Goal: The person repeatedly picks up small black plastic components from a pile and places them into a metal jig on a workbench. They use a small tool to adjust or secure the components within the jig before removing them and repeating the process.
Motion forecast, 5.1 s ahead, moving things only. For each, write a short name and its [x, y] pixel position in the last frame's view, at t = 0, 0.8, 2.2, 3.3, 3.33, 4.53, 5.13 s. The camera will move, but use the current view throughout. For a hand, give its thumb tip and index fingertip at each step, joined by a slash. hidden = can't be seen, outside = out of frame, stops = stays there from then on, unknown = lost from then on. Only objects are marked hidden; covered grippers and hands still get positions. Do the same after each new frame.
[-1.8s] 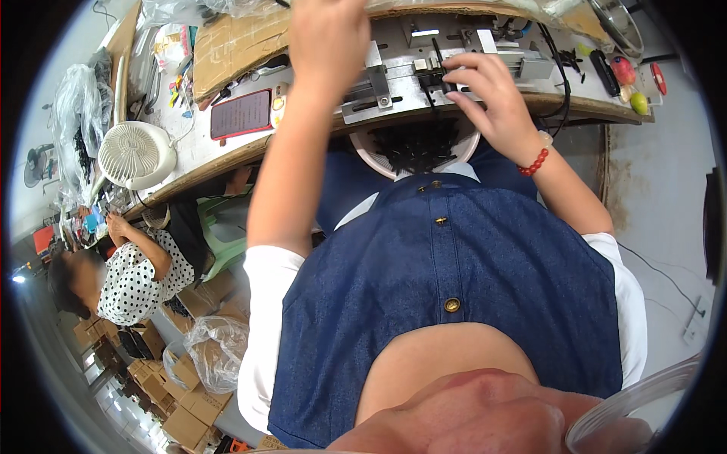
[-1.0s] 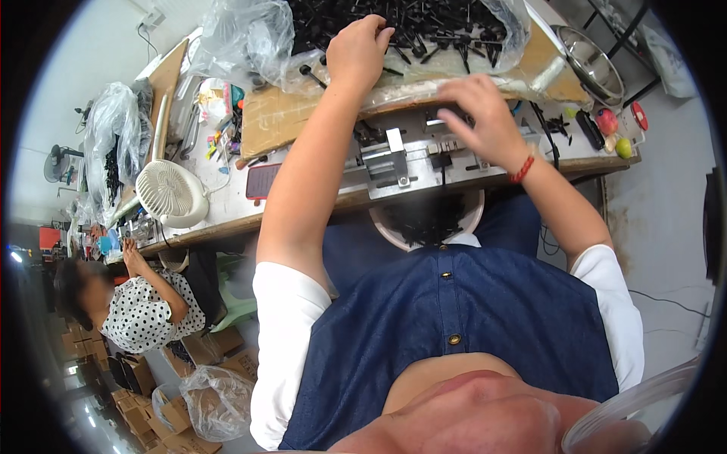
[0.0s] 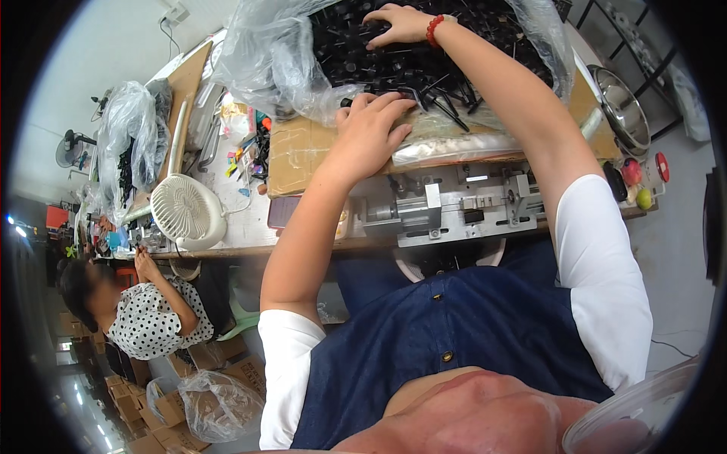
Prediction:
black plastic stem with round cap: hidden hidden [525, 84] [471, 197] [471, 195] hidden hidden
black plastic stem with round cap: hidden hidden hidden [345, 102] [345, 102] [474, 193] [477, 195]
pile of black parts in clear plastic bag: [415, 54] [432, 67] [461, 91] hidden hidden hidden hidden
left hand: [404, 128]/[407, 107] [405, 129]/[410, 116] [430, 83]/[429, 60] [425, 106]/[425, 77] [427, 110]/[426, 81] [479, 229]/[484, 215] [483, 237]/[488, 217]
right hand: [369, 52]/[367, 19] [463, 86]/[466, 43] [534, 68]/[523, 63] [479, 230]/[476, 220] [479, 230]/[476, 220] [520, 83]/[521, 75] [518, 207]/[519, 195]

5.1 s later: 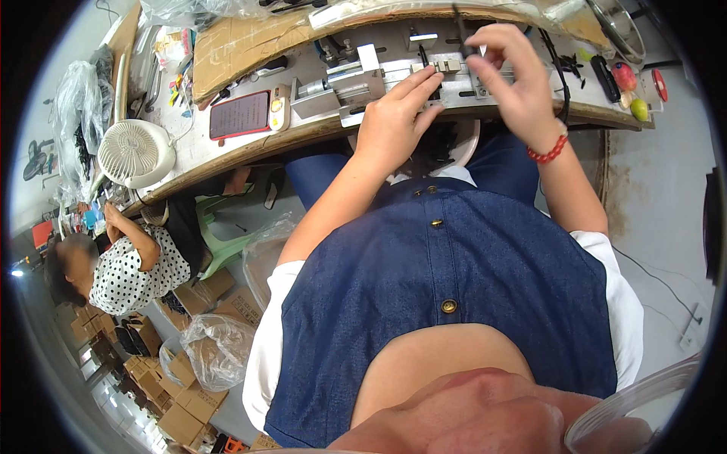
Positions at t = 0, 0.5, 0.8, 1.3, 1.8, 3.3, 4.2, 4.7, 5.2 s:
black plastic stem with round cap: [462, 34] [428, 62] [432, 82] hidden hidden hidden hidden hidden hidden
black plastic stem with round cap: hidden outside [333, 8] [428, 64] [432, 88] hidden hidden hidden hidden
black plastic stem with round cap: hidden hidden hidden hidden hidden [453, 10] [425, 80] hidden hidden
left hand: [440, 108]/[442, 82] outside/[312, 2] [349, 18]/[338, 2] [441, 103]/[441, 89] [376, 30]/[356, 11] [429, 97]/[435, 75] outside outside [429, 103]/[431, 88]
right hand: [473, 60]/[471, 45] [440, 102]/[436, 90] [438, 52]/[436, 32] outside [481, 84]/[475, 66] [454, 28]/[450, 11] [433, 69]/[436, 45] outside outside

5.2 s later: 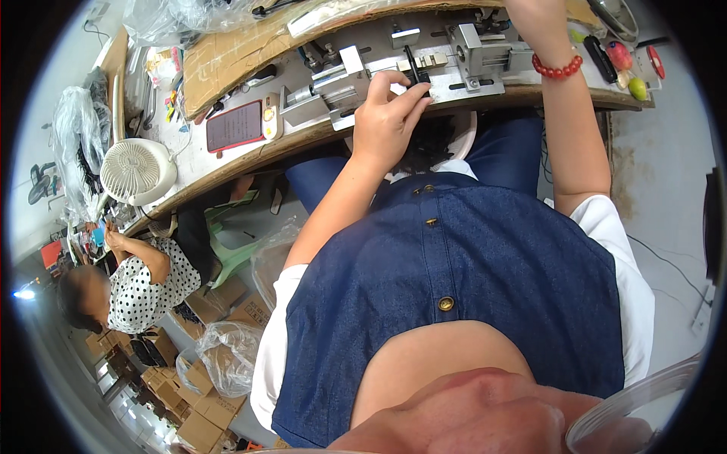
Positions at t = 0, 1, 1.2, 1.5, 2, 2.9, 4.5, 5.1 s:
black plastic stem with round cap: hidden hidden hidden hidden [362, 9] [412, 57] hidden hidden
black plastic stem with round cap: hidden hidden hidden hidden hidden hidden outside [411, 68]
left hand: [426, 102]/[426, 86] outside outside outside [361, 35]/[357, 15] [429, 97]/[428, 81] [269, 15]/outside [406, 98]/[407, 80]
right hand: outside [431, 97]/[423, 87] [432, 98]/[427, 86] [428, 99]/[427, 87] [429, 86]/[427, 73] outside outside outside

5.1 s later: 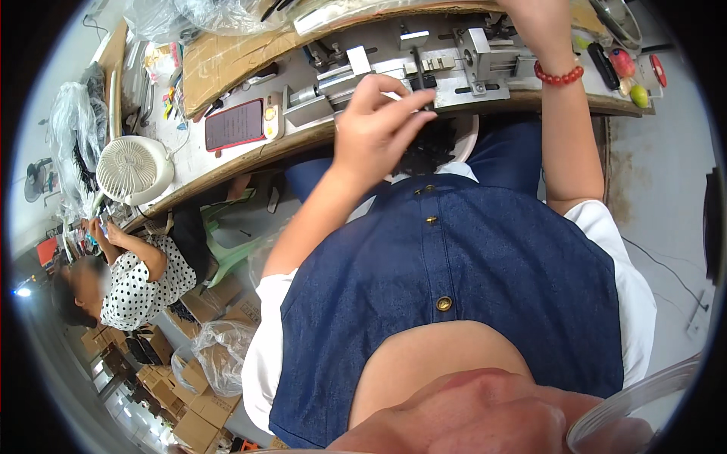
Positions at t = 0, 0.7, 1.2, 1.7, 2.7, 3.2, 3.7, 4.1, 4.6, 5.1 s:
black plastic stem with round cap: [419, 69] [415, 55] hidden hidden hidden hidden hidden hidden hidden hidden
black plastic stem with round cap: hidden [458, 37] [420, 61] [422, 99] hidden hidden hidden hidden hidden hidden
black plastic stem with round cap: hidden hidden hidden outside [432, 106] hidden hidden hidden hidden hidden
black plastic stem with round cap: hidden hidden hidden hidden [434, 69] [420, 60] hidden hidden hidden hidden
left hand: [413, 99]/[415, 81] [434, 98]/[435, 70] outside [388, 36]/[380, 15] outside outside [428, 100]/[428, 88] [435, 99]/[434, 82] outside [371, 9]/outside
right hand: outside [466, 72]/[467, 53] [440, 99]/[432, 89] outside [448, 103]/[443, 88] [431, 101]/[428, 86] outside outside [439, 102]/[428, 88] [441, 69]/[441, 46]

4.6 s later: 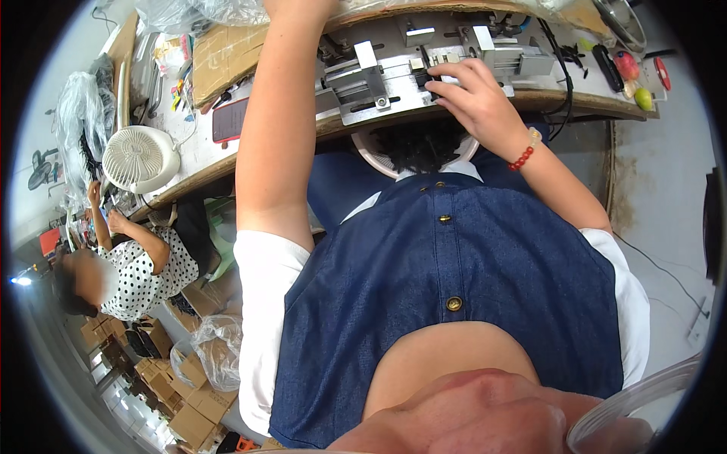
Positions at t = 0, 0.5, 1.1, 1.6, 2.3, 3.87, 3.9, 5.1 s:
black plastic stem with round cap: hidden outside [424, 59] hidden hidden hidden hidden hidden
black plastic stem with round cap: hidden hidden hidden [441, 57] [433, 89] hidden hidden hidden
left hand: outside [378, 5]/outside [436, 97]/[438, 84] outside [355, 19]/outside outside outside outside
right hand: [444, 99]/[433, 85] [446, 66]/[446, 44] outside [457, 91]/[447, 73] outside [441, 97]/[435, 85] [443, 97]/[437, 84] [450, 96]/[446, 79]

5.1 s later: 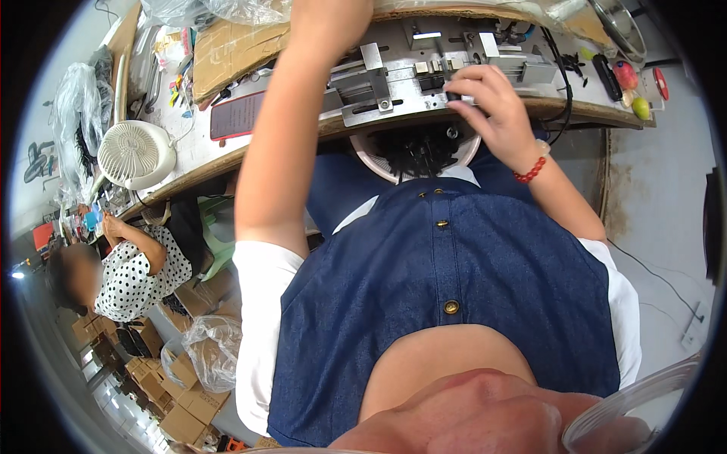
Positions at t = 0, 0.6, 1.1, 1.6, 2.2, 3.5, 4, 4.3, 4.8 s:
black plastic stem with round cap: [444, 67] [429, 64] hidden hidden hidden hidden hidden hidden hidden
black plastic stem with round cap: hidden hidden hidden hidden hidden hidden hidden [376, 3] [427, 64]
left hand: outside outside outside [350, 9]/outside outside outside outside [397, 43]/[393, 21] [440, 104]/[441, 87]
right hand: [453, 102]/[450, 85] [439, 104]/[442, 89] outside outside outside outside outside outside [519, 1]/outside

